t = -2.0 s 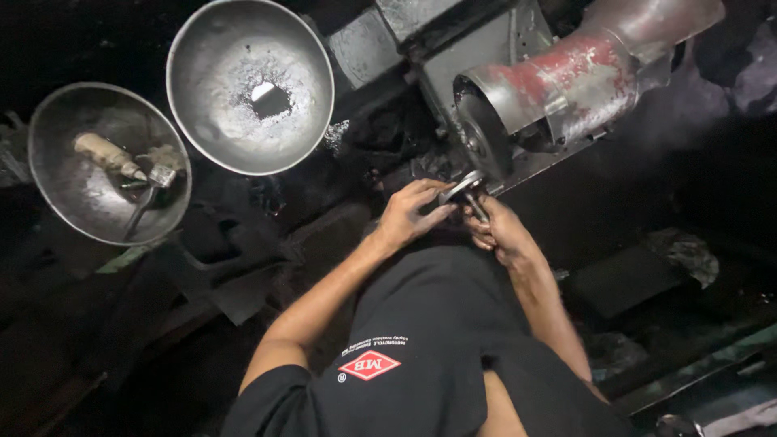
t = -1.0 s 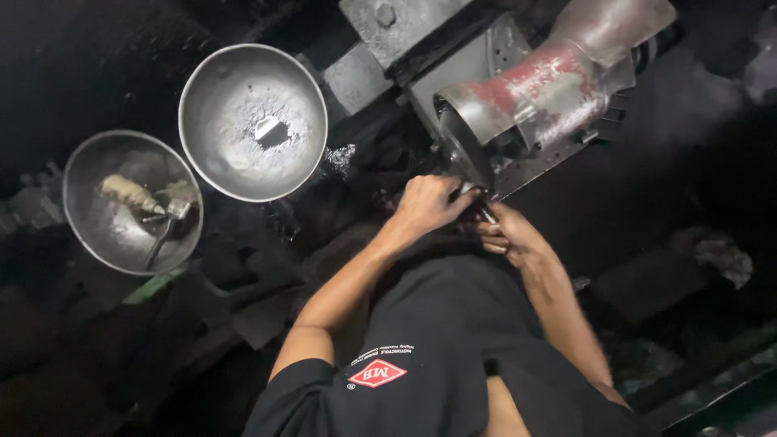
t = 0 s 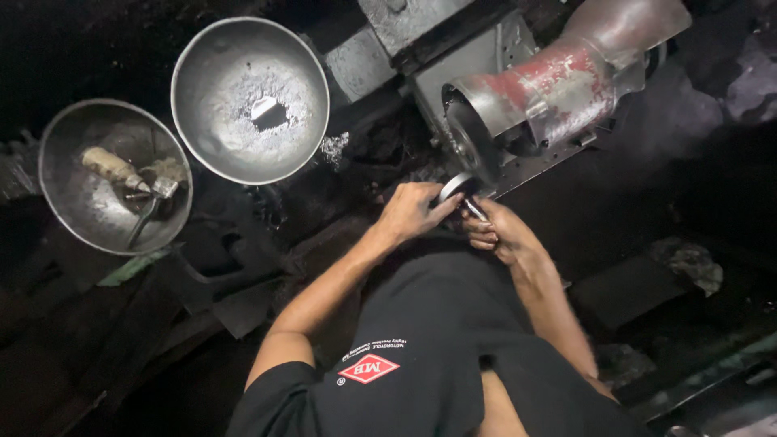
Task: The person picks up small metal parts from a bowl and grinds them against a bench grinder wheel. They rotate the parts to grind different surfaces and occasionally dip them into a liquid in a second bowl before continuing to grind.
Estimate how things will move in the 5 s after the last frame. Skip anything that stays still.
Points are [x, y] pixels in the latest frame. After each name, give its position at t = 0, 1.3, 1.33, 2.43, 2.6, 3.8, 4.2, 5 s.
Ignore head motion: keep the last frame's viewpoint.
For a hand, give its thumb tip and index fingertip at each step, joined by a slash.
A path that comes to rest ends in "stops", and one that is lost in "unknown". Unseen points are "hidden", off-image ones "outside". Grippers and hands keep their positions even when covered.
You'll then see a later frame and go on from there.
left hand: [457, 199]/[445, 200] [460, 199]/[454, 193] [462, 197]/[454, 195] [451, 189]/[441, 189] [461, 184]/[445, 187] [452, 190]/[436, 195] [464, 183]/[449, 187] [449, 196]/[442, 190]

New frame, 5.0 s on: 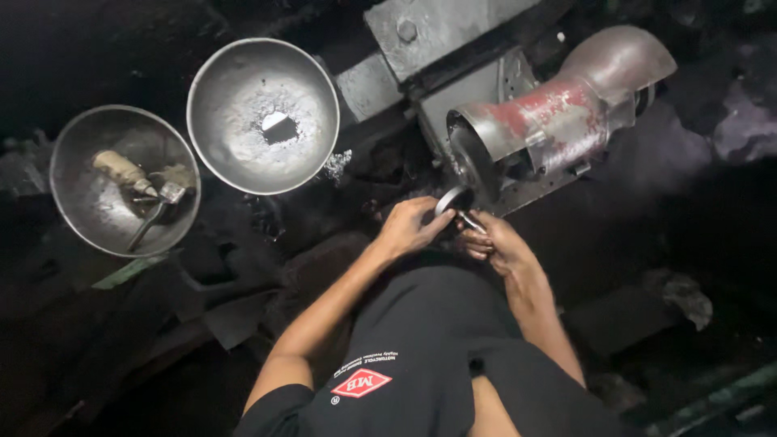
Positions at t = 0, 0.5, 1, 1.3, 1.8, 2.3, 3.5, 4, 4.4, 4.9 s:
small steel crankshaft part with disc and shaft: [454, 204] [454, 199] [455, 207] [453, 199] [454, 199] [453, 202] [454, 207] [455, 192] [471, 200] [472, 214]
left hand: [451, 215]/[444, 210] [457, 200]/[441, 199] [448, 228]/[445, 210] [443, 212]/[435, 204] [457, 199]/[439, 200] [445, 220]/[444, 207] [443, 225]/[441, 208] [453, 197]/[437, 200] [466, 203]/[452, 203] [463, 220]/[469, 213]
right hand: [473, 210]/[461, 228] [472, 209]/[466, 225] [474, 211]/[460, 231] [472, 205]/[458, 223] [471, 206]/[464, 226] [474, 206]/[457, 225] [472, 210]/[459, 230] [476, 201]/[465, 217] [489, 213]/[475, 236] [488, 217]/[493, 214]

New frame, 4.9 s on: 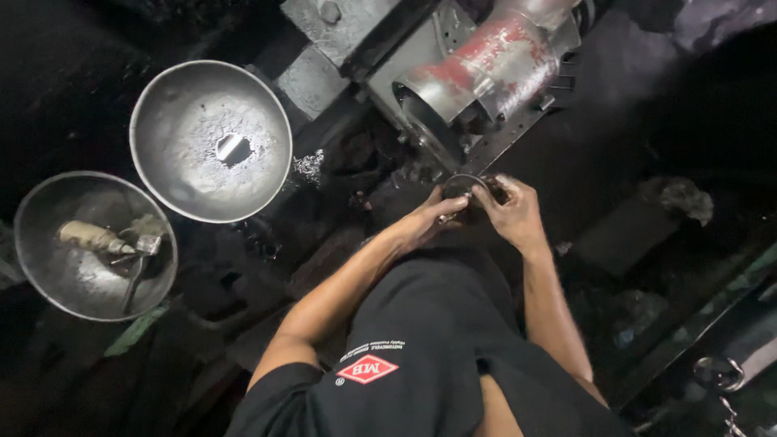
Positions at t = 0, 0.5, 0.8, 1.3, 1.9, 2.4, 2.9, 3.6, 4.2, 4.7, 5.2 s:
small steel crankshaft part with disc and shaft: [463, 192] [466, 178] [464, 173] [469, 182] [464, 170] [465, 175] [479, 178] [470, 177] [477, 172] [469, 171] [486, 186]
left hand: [456, 200]/[461, 191] [441, 173]/[466, 175] [441, 169]/[458, 169] [448, 184]/[458, 175] [444, 178]/[454, 173] [443, 170]/[455, 168] [457, 178]/[466, 175] [454, 186]/[466, 181] [459, 169]/[482, 167] [450, 166]/[471, 166] [472, 197]/[478, 181]
right hand: [478, 191]/[482, 186] [470, 186]/[475, 167] [471, 179]/[474, 163] [474, 191]/[480, 169] [470, 180]/[473, 167] [470, 176]/[475, 150] [486, 183]/[489, 167] [477, 185]/[477, 172] [488, 177]/[489, 171] [481, 170]/[480, 167] [493, 196]/[493, 188]

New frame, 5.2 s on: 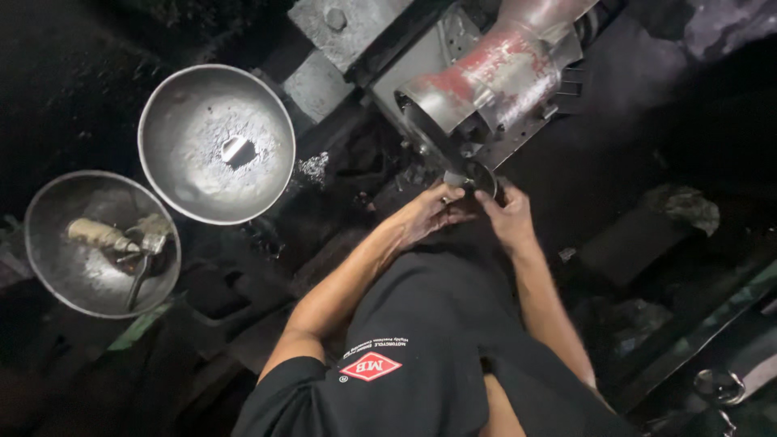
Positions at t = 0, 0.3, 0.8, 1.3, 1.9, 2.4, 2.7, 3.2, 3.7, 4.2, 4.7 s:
small steel crankshaft part with disc and shaft: [472, 183] [464, 181] [456, 185] [481, 183] [468, 180] [461, 172] [459, 166] [466, 171] [464, 163] [464, 159] [474, 183]
left hand: [457, 194]/[464, 178] [450, 189]/[460, 183] [448, 195]/[459, 189] [466, 188]/[473, 181] [455, 177]/[466, 176] [448, 164]/[463, 168] [449, 154]/[458, 157] [454, 162]/[469, 168] [456, 154]/[470, 158] [451, 143]/[468, 147] [466, 184]/[471, 180]
right hand: [479, 194]/[479, 185] [474, 187]/[473, 185] [469, 191]/[467, 185] [489, 183]/[488, 177] [478, 175]/[479, 169] [476, 173]/[478, 166] [476, 164]/[480, 143] [482, 172]/[482, 160] [483, 162]/[484, 156] [486, 154]/[488, 136] [491, 185]/[492, 160]

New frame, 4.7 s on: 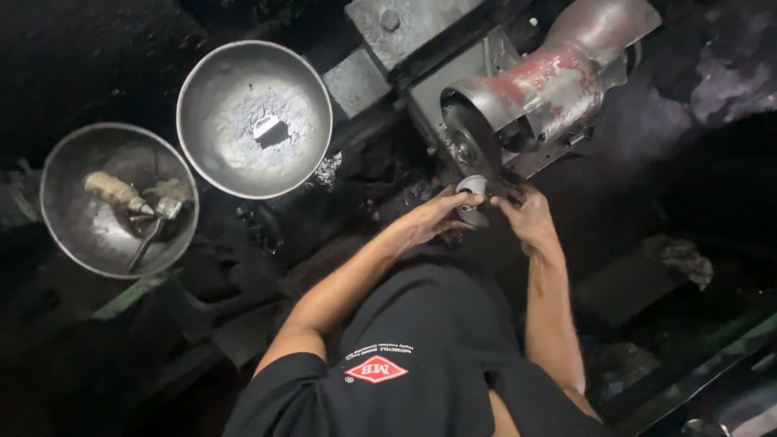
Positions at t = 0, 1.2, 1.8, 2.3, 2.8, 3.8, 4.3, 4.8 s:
small steel crankshaft part with disc and shaft: [478, 198] [471, 194] [470, 199] [464, 193] [480, 199] [468, 186] [472, 194] [468, 196]
left hand: [472, 197]/[477, 195] [454, 174]/[470, 185] [459, 185]/[475, 193] [452, 182]/[469, 190] [465, 190]/[484, 196] [458, 168]/[474, 175] [462, 178]/[476, 187] [458, 176]/[475, 185]
right hand: [494, 203]/[498, 180] [482, 197]/[488, 173] [482, 205]/[489, 179] [477, 199]/[486, 172] [490, 215]/[492, 194] [480, 190]/[485, 172] [483, 203]/[489, 184] [481, 203]/[486, 184]

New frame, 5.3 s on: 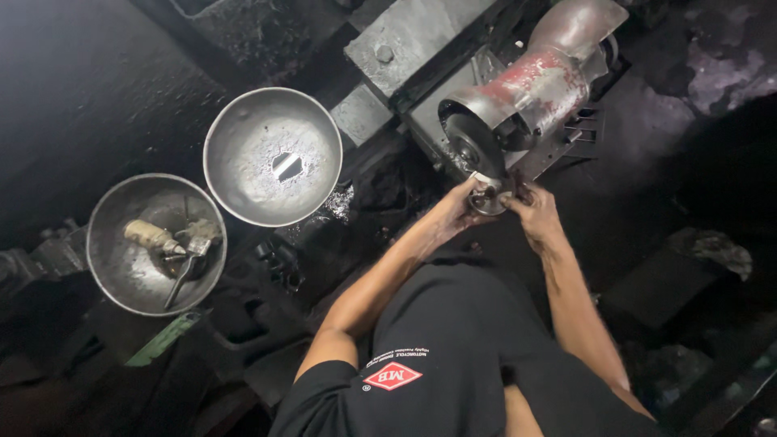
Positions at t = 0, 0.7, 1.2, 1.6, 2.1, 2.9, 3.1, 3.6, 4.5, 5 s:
small steel crankshaft part with disc and shaft: [490, 194] [481, 208] [494, 199] [485, 193] [492, 192] [480, 190] [486, 199] [482, 195] [481, 196] [497, 208]
left hand: [477, 179]/[494, 188] [481, 216]/[480, 201] [480, 187]/[497, 193] [472, 179]/[490, 184] [481, 177]/[496, 182] [470, 178]/[486, 182] [475, 194]/[493, 196] [473, 183]/[489, 188] [471, 190]/[488, 193] [482, 197]/[498, 202]
right hand: [502, 201]/[505, 181] [498, 218]/[494, 198] [499, 212]/[502, 198] [496, 195]/[498, 179] [503, 195]/[506, 177] [491, 191]/[494, 170] [495, 210]/[498, 192] [491, 200]/[499, 175] [492, 202]/[500, 175] [503, 215]/[510, 198]

